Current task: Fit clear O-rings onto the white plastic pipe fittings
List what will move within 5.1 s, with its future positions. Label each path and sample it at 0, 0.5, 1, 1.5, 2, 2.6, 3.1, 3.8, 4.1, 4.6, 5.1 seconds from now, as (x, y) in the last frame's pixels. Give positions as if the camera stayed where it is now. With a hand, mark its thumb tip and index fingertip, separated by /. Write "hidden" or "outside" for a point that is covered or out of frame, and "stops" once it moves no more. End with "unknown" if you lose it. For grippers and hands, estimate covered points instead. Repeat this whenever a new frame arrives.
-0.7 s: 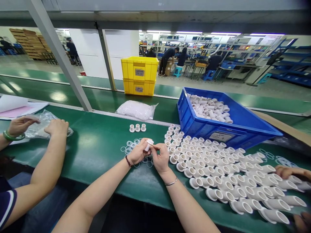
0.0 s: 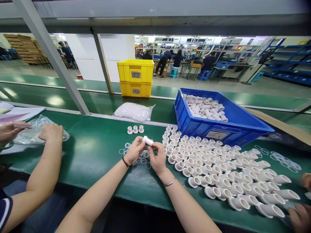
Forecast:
white plastic pipe fitting: (148, 141) (147, 145) (160, 154) hidden hidden (164, 151) stops
left hand: (146, 142)/(145, 141) (145, 147)/(144, 134) (142, 147)/(143, 136) (142, 147)/(145, 139) (143, 147)/(146, 140) (137, 138)/(137, 137) (141, 144)/(140, 147) (141, 152)/(139, 152) (142, 150)/(140, 151) (143, 149)/(142, 150) (133, 137)/(137, 140)
right hand: (151, 149)/(152, 145) (150, 150)/(151, 147) (160, 155)/(157, 152) (146, 162)/(148, 150) (152, 156)/(154, 148) (143, 154)/(144, 146) (140, 154)/(142, 144) (142, 157)/(141, 152) (142, 156)/(141, 147) (143, 154)/(141, 151) (143, 153)/(140, 154)

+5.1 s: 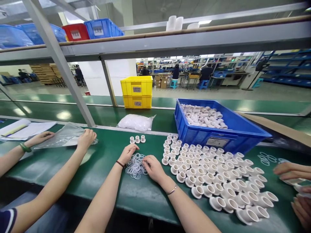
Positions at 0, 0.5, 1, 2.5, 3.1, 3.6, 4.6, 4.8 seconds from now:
white plastic pipe fitting: (132, 140) (132, 139) (127, 139) (146, 155) (147, 156) (150, 161) (147, 156) (147, 156)
left hand: (135, 147)/(138, 150) (132, 143)/(133, 137) (126, 139)/(123, 136) (147, 157)/(149, 152) (150, 158)/(150, 155) (151, 164)/(153, 159) (147, 153)/(148, 155) (146, 153)/(148, 155)
right hand: (144, 162)/(141, 162) (144, 162)/(141, 162) (144, 161)/(142, 160) (152, 155)/(151, 155) (151, 154)/(150, 154) (154, 153)/(151, 152) (147, 160)/(146, 154) (147, 161)/(146, 155)

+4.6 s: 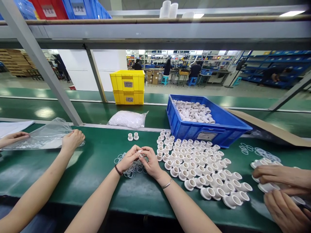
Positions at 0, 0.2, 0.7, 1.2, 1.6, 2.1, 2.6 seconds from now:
right hand: (141, 158)/(140, 152) (141, 159)/(140, 153) (143, 157)/(142, 155) (143, 156)/(142, 153) (144, 155)/(142, 153) (144, 155)/(143, 152) (146, 153)/(145, 151)

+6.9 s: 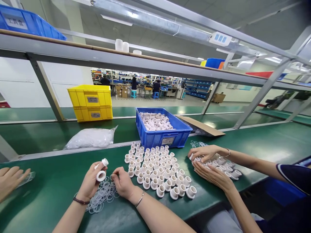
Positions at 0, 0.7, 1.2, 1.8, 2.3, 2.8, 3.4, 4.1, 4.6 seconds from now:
white plastic pipe fitting: (101, 175) (107, 175) (109, 172) (113, 174) (113, 171) (114, 172) (113, 174) (114, 176) (115, 178)
white plastic pipe fitting: (103, 164) (101, 166) (99, 164) (105, 175) (104, 173) (106, 174) (106, 176) (108, 178) (109, 182)
left hand: (103, 163)/(103, 164) (104, 166)/(101, 161) (104, 165)/(98, 161) (112, 177)/(115, 166) (113, 173)/(114, 167) (116, 175)/(115, 169) (115, 177)/(114, 171) (115, 180)/(116, 172) (115, 182)/(119, 175)
right hand: (113, 176)/(112, 175) (110, 181)/(109, 180) (115, 176)/(114, 175) (118, 172)/(116, 172) (118, 173)/(116, 172) (118, 171)/(117, 171) (117, 170)/(118, 168) (117, 169)/(115, 171) (119, 168)/(115, 171)

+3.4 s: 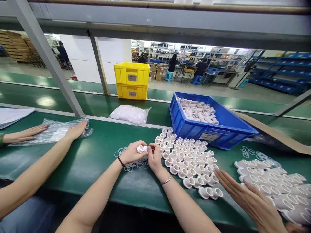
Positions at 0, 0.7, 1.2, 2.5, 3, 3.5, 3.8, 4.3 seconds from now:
left hand: (147, 152)/(147, 147) (147, 155)/(149, 149) (148, 156)/(152, 152) (144, 149)/(144, 146) (145, 148)/(145, 144) (146, 146)/(145, 143) stops

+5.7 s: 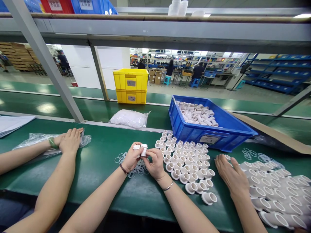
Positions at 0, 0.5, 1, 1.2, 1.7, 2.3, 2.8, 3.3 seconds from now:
white plastic pipe fitting: (144, 151) (145, 149) (152, 151) hidden hidden hidden hidden hidden
white plastic pipe fitting: (137, 148) (136, 147) (135, 146) (134, 145) (130, 142) (135, 143) (138, 146) (141, 151)
left hand: (144, 147)/(141, 145) (144, 147)/(141, 147) (142, 146)/(138, 145) (141, 146)/(138, 144) (135, 142)/(130, 140) (138, 144)/(137, 139) (140, 148)/(139, 144) (143, 153)/(144, 149)
right hand: (145, 157)/(146, 153) (147, 155)/(147, 151) (153, 150)/(152, 146) (151, 152)/(148, 147) (147, 153)/(146, 148) (142, 160)/(140, 160) (142, 158)/(139, 156) (149, 151)/(148, 150)

